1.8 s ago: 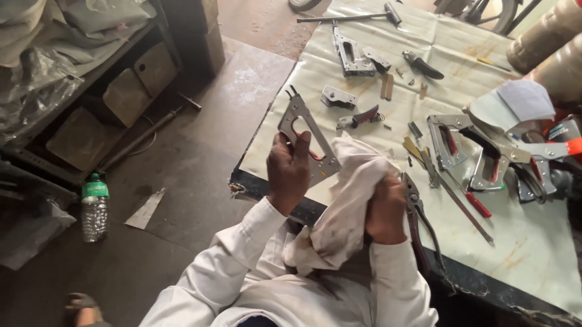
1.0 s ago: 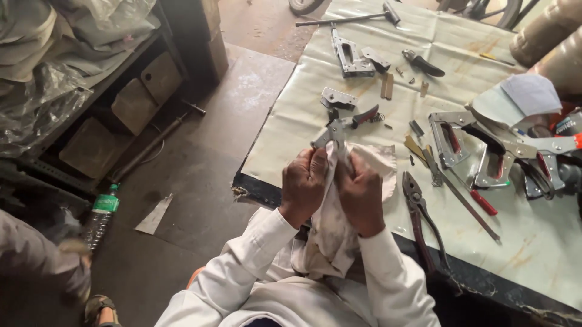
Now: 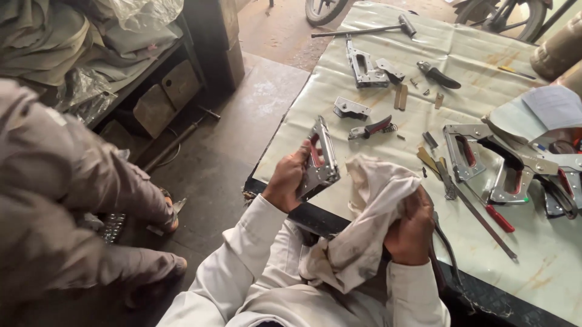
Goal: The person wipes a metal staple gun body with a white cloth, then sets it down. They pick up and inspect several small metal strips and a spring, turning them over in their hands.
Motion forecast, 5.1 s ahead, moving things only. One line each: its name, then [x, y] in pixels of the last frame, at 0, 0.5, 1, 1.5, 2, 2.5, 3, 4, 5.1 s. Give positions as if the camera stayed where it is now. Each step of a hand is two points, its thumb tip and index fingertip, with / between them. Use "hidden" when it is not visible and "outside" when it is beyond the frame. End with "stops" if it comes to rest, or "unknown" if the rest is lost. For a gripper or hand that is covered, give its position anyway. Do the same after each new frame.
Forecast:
silver staple gun body without handle: [320, 159] [328, 152] [316, 159] [310, 155] [311, 158] [324, 166] [346, 179] [336, 166] [328, 160]
stained white cloth: [364, 218] [353, 205] [356, 219] [357, 209] [360, 215] [348, 229] [357, 235] [355, 225] [356, 228]
left hand: [304, 142]/[321, 154] [319, 145]/[329, 155] [308, 144]/[323, 153] [304, 143]/[323, 149] [306, 146]/[323, 151] [315, 146]/[345, 153] [302, 132]/[314, 138] [328, 143]/[337, 149] [280, 126]/[296, 129]
right hand: [412, 182]/[400, 172] [342, 187]/[343, 185] [366, 194]/[367, 192] [331, 197]/[332, 182] [335, 203]/[340, 194] [363, 190]/[354, 181] [384, 199]/[383, 186] [351, 189]/[351, 189] [376, 194]/[372, 187]

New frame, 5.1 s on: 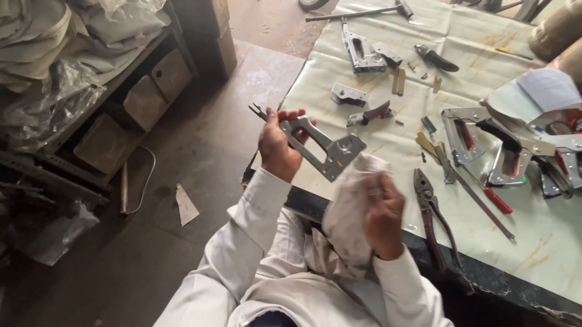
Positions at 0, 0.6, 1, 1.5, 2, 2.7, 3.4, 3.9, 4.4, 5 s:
silver staple gun body without handle: [318, 145] [314, 152] [314, 162] [298, 141] [291, 142] [299, 145] [308, 149] [315, 145] stops
stained white cloth: [349, 213] [343, 213] [347, 222] [362, 218] [357, 211] [332, 198] [341, 203] stops
red-handled screwdriver: [493, 196] [493, 196] [493, 196] [493, 196] [493, 196] [493, 196] [493, 196] [487, 203] [362, 185] [371, 188]
left hand: [267, 111]/[284, 114] [277, 121]/[292, 127] [283, 121]/[295, 129] [265, 115]/[285, 115] [266, 118]/[285, 118] [260, 118]/[287, 120] [284, 127]/[302, 133] [291, 123]/[308, 128] stops
right hand: [368, 179]/[363, 171] [342, 196]/[340, 176] [334, 198]/[329, 189] [369, 171]/[383, 164] [376, 178]/[388, 171] [326, 164]/[323, 154] [476, 206]/[490, 197] [489, 207]/[490, 210] [357, 196]/[359, 181] [363, 196]/[364, 184]

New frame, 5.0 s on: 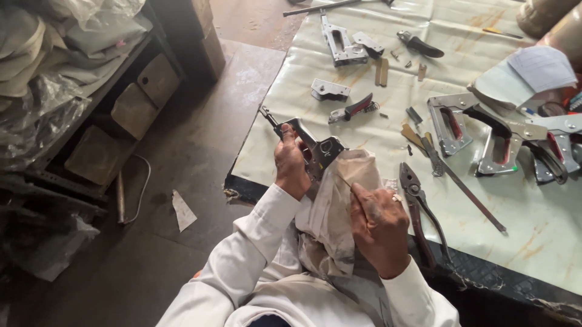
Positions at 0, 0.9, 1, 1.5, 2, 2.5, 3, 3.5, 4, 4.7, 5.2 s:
silver staple gun body without handle: [310, 147] [309, 146] [308, 147] [307, 146] [306, 145] [307, 144] [310, 144] [297, 129] [288, 133] [293, 134] [299, 136]
stained white cloth: [335, 204] [328, 206] [328, 209] [334, 209] [328, 209] [327, 210] [332, 210] [332, 210] [347, 202] stops
red-handled screwdriver: [355, 192] [342, 183] [343, 187] [356, 191] [347, 195] [341, 189] [359, 197] hidden hidden hidden hidden
left hand: [284, 126]/[304, 131] [281, 123]/[301, 131] [281, 124]/[299, 130] [281, 122]/[300, 130] [282, 119]/[301, 131] [278, 119]/[297, 129] [284, 118]/[300, 127] [269, 113]/[288, 117] [269, 114]/[285, 116] [271, 117]/[285, 114] [271, 114]/[288, 117]
right hand: [354, 198]/[355, 185] [337, 183]/[337, 165] [344, 189]/[343, 171] [357, 195]/[355, 180] [341, 196]/[338, 183] [342, 189]/[341, 176] [357, 202]/[357, 186] [346, 180]/[346, 175] [363, 179]/[365, 170] [365, 176]/[373, 153] [371, 164]/[372, 161]

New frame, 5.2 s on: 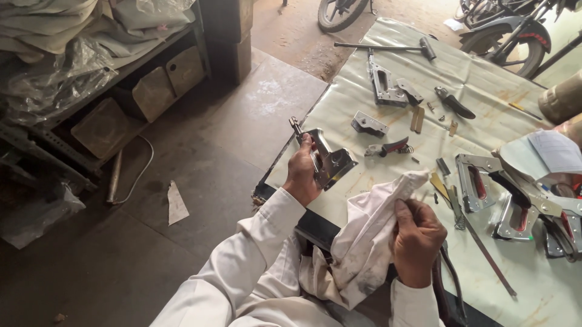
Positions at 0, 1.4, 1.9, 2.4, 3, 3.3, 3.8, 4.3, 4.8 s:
silver staple gun body without handle: [327, 159] [347, 188] [347, 188] [347, 189] [349, 194] [346, 194] [331, 184] [331, 167] [332, 166]
stained white cloth: [368, 234] [362, 250] [362, 254] [364, 250] [365, 248] [365, 249] [356, 243] [372, 234] [378, 232]
left hand: [306, 133]/[320, 139] [352, 195]/[345, 172] [351, 196]/[343, 174] [351, 197]/[342, 174] [355, 206]/[346, 175] [354, 209]/[344, 178] [340, 190]/[331, 164] [320, 162]/[331, 162] [318, 161]/[331, 160]
right hand: [400, 202]/[400, 199] [388, 234]/[386, 223] [379, 226]/[378, 218] [386, 221]/[386, 212] [381, 236]/[372, 232] [378, 240]/[375, 228] [379, 250]/[373, 238] [368, 246]/[370, 254] [404, 207]/[417, 202]

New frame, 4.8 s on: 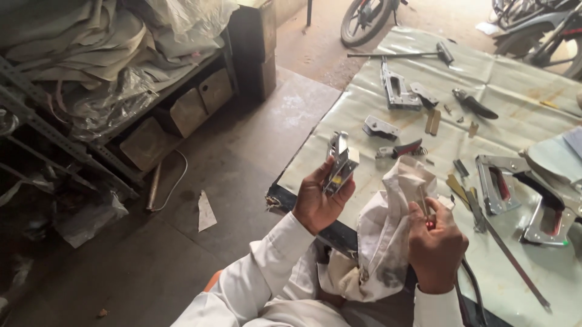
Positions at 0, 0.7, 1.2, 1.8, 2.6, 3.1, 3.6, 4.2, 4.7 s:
silver staple gun body without handle: [339, 163] [347, 193] [348, 197] [339, 177] [338, 168] stops
stained white cloth: [387, 227] [409, 208] [409, 208] [389, 233] [385, 239] [395, 254] [383, 258] [358, 275] [361, 277]
red-handled screwdriver: [428, 219] [399, 243] [373, 263] hidden hidden [543, 262] stops
metal coil spring: [479, 224] [479, 224] [479, 224] [479, 224] [479, 224] [482, 222] hidden hidden [357, 268]
left hand: [327, 159]/[339, 159] [322, 165]/[354, 172] [331, 153]/[348, 163] [345, 135]/[335, 145] [369, 264]/[375, 246] [360, 229]/[368, 234] [389, 259]/[384, 255] [345, 243]/[350, 252] [353, 266]/[359, 261]
right hand: [414, 203]/[429, 198] [355, 227]/[370, 213] [353, 237]/[369, 224] [395, 234]/[401, 241] [489, 239]/[492, 239] [470, 224]/[482, 224] [386, 272]/[394, 255] [375, 275]/[380, 264] [356, 279]/[366, 266]

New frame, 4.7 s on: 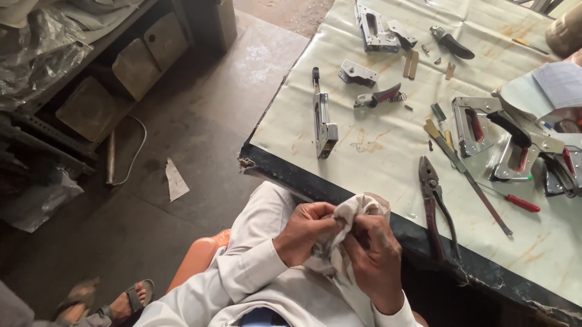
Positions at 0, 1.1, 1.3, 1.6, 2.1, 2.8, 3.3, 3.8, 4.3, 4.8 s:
stained white cloth: [347, 232] [333, 240] [356, 237] [366, 244] [373, 222] stops
metal coil spring: [344, 223] [381, 166] stops
flat grey metal strip: [448, 151] [447, 156] [442, 154] [445, 144] [396, 134] [384, 157] [388, 159] [393, 153] [384, 157] [394, 146]
left hand: [339, 222]/[344, 217] [314, 209]/[324, 208] [341, 238]/[347, 240] [371, 221]/[357, 221] [373, 154]/[369, 151] [373, 167]/[374, 153] [376, 165]/[378, 155] [380, 159]/[378, 155] [367, 149]/[366, 172] [359, 149]/[365, 145]
right hand: [343, 235]/[352, 221] [452, 169]/[458, 164] [451, 170]/[456, 165] [458, 158]/[459, 157] [423, 140]/[418, 139] [412, 153]/[406, 150] [412, 153]/[408, 149] [416, 151]/[406, 152] [415, 152]/[401, 150] [421, 153]/[415, 144]

